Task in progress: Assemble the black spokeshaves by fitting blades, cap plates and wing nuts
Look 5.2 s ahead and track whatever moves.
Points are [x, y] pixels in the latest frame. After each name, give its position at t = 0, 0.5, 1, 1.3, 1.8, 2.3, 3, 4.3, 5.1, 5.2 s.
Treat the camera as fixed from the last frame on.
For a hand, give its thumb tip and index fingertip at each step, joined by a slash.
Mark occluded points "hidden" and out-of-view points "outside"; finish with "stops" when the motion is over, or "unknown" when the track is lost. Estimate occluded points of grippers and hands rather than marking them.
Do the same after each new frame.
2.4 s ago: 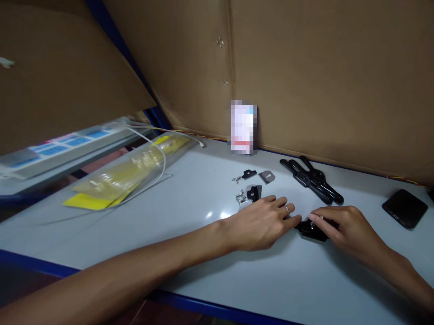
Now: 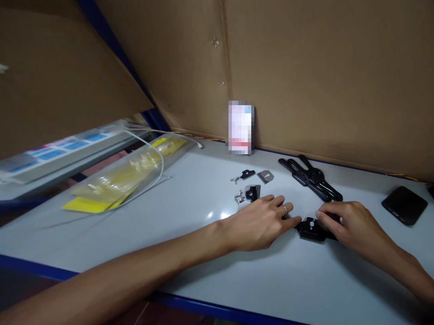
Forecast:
right hand: [317, 214]/[326, 231] [315, 214]/[326, 231] [318, 216]/[325, 233] [320, 217]/[326, 234] [320, 238]/[306, 208] [321, 235]/[301, 209] [319, 229]/[306, 213] [326, 217]/[318, 226] [324, 224]/[304, 225] [324, 222]/[310, 226]

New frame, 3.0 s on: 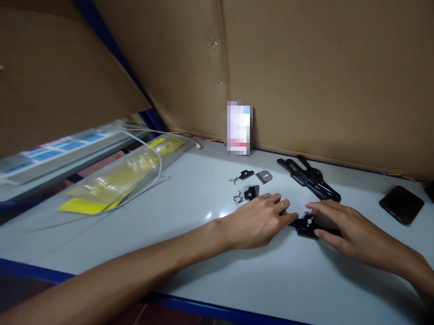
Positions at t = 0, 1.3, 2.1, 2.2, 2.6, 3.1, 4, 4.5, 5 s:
right hand: [317, 229]/[305, 213] [324, 217]/[317, 226] [323, 223]/[303, 225] [322, 221]/[309, 225] [321, 225]/[307, 228] [320, 226]/[308, 233] [309, 221]/[318, 228] [307, 220]/[317, 229] [328, 229]/[320, 228]

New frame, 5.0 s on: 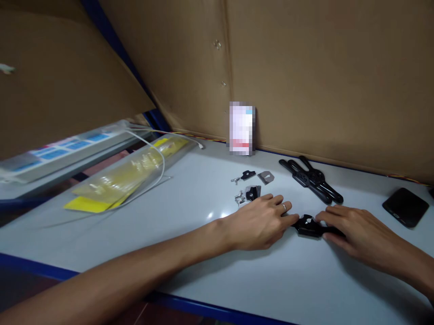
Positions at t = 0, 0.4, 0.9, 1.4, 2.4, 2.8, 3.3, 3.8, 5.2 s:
left hand: [283, 226]/[292, 221] [284, 225]/[282, 226] [285, 230]/[282, 230] [285, 232]/[282, 229] [287, 232]/[283, 227] [287, 231]/[292, 221] [287, 233]/[294, 221] [287, 231]/[282, 228] [287, 232]/[283, 229]
right hand: [330, 231]/[322, 230] [321, 233]/[319, 235] [320, 232]/[319, 235] [320, 232]/[315, 234] [322, 232]/[312, 230] [321, 230]/[303, 222] [322, 232]/[307, 225] [323, 232]/[317, 235] [305, 225]/[310, 230]

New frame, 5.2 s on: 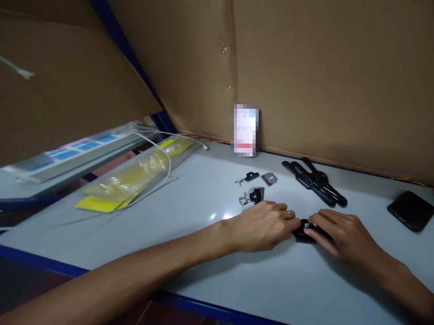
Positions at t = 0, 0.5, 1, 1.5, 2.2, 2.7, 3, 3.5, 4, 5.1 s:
black spokeshave: [305, 233] [304, 233] [305, 233] [304, 233] [304, 233] [307, 233] [307, 233] [307, 232] [315, 225] [294, 192]
silver wing nut: [307, 226] [307, 226] hidden hidden hidden [307, 226] [307, 226] [307, 226] [314, 219] [294, 188]
left hand: [290, 234]/[286, 231] [290, 235]/[286, 231] [290, 235]/[287, 230] [290, 235]/[287, 230] [290, 234]/[288, 230] [290, 234]/[288, 229] [289, 234]/[287, 228] [290, 233]/[288, 228] [289, 224]/[295, 219] [284, 214]/[297, 197]
right hand: [309, 228]/[313, 233] [308, 228]/[316, 237] [308, 228]/[315, 235] [309, 229]/[314, 235] [312, 228]/[314, 239] [327, 204]/[325, 203] [337, 193]/[338, 191] [307, 236]/[303, 225] [314, 232]/[314, 224] [319, 217]/[316, 214]

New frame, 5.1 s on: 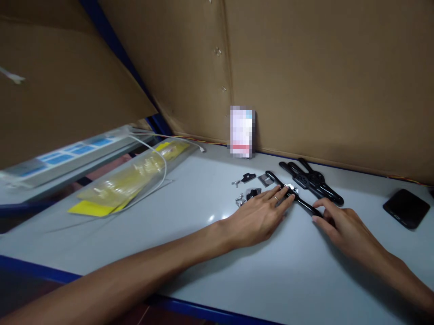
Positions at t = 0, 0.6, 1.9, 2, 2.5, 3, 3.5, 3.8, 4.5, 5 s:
black spokeshave: [291, 192] [287, 187] [301, 181] stops
silver wing nut: [292, 188] [289, 184] [302, 178] stops
black spokeshave: [301, 181] [302, 180] [297, 209] [298, 209] [312, 199] [303, 210] stops
left hand: [281, 214]/[293, 197] [281, 214]/[292, 199] [254, 169]/[265, 164] [252, 169]/[262, 165] [245, 171]/[247, 173] [258, 191]/[252, 187] [252, 198]/[263, 187] [262, 193]/[263, 187] [243, 171]/[246, 166] [244, 180]/[246, 179]
right hand: [316, 217]/[313, 214] [325, 203]/[320, 196] [308, 220]/[323, 234] [308, 221]/[319, 233] [320, 212]/[326, 220] [312, 224]/[317, 226] stops

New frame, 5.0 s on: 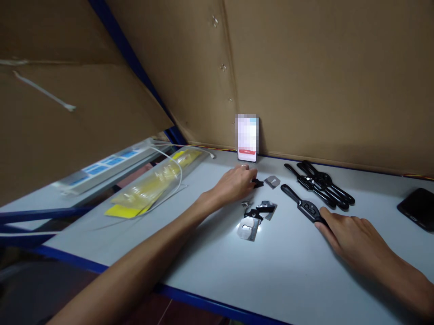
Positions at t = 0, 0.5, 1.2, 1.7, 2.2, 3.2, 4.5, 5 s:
black spokeshave: [309, 211] [309, 211] [304, 219] stops
slotted steel blade: [273, 181] [274, 182] [296, 203] [312, 207] [308, 212] stops
black cap plate: [258, 183] hidden hidden hidden hidden hidden [258, 204] [271, 201]
left hand: [251, 183]/[253, 183] [275, 187]/[268, 181] [296, 206]/[286, 204] [278, 201]/[286, 199] [278, 200]/[288, 198] [269, 201]/[280, 203] [260, 201]/[258, 199] [275, 205]/[274, 208]
right hand: [321, 223]/[325, 228] [320, 223]/[324, 228] [315, 219]/[312, 222] [318, 205]/[323, 216] [314, 206]/[319, 217] [311, 210]/[318, 223] [317, 208]/[319, 215] [325, 208]/[323, 215]

